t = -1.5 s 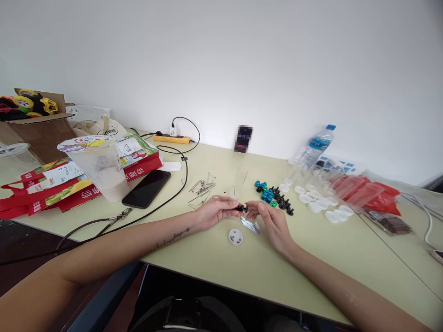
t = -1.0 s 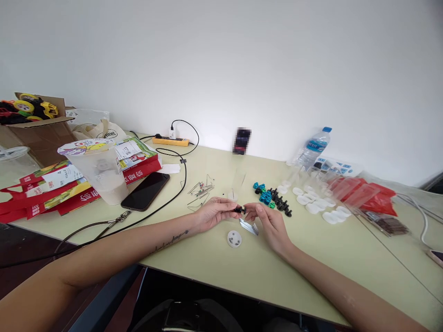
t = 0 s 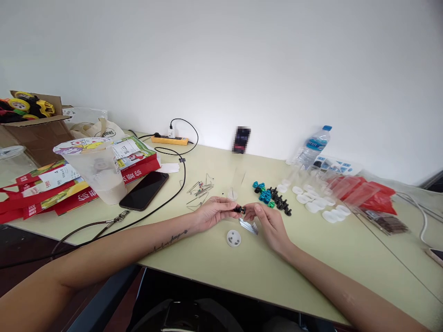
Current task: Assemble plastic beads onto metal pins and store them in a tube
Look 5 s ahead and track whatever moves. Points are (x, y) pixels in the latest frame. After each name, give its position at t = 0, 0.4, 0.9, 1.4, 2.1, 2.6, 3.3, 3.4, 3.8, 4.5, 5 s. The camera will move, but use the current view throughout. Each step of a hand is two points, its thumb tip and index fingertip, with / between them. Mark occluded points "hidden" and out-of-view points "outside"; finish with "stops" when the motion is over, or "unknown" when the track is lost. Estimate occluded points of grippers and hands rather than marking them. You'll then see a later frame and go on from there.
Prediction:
right hand: (289, 211)/(278, 217) (289, 211)/(277, 214) (289, 211)/(277, 216) (288, 211)/(276, 217) (281, 214)/(278, 225) (287, 212)/(275, 214) (291, 211)/(277, 208) (290, 212)/(277, 214) (289, 211)/(282, 223) (289, 212)/(279, 222) (288, 211)/(276, 213)

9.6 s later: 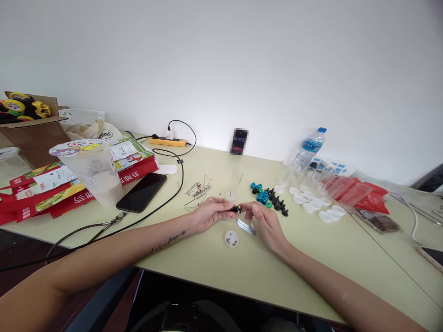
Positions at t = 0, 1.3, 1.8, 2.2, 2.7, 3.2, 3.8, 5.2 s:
right hand: (287, 212)/(272, 214) (287, 211)/(272, 214) (285, 211)/(272, 217) (286, 212)/(272, 216) (276, 219)/(275, 226) (275, 221)/(274, 220) (276, 221)/(274, 221) (275, 220)/(276, 224)

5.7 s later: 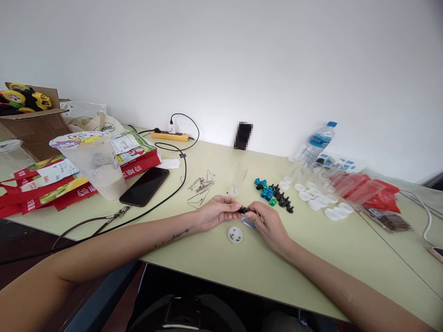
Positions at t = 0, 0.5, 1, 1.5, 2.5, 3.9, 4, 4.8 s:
black plastic beads on a metal pin: (242, 210) (242, 209) (245, 212) (251, 217) (241, 205) stops
right hand: (280, 215)/(282, 224) (280, 216)/(279, 218) (298, 178)/(291, 173) (284, 145)/(274, 135) (300, 229)/(292, 218) (280, 217)/(277, 209) stops

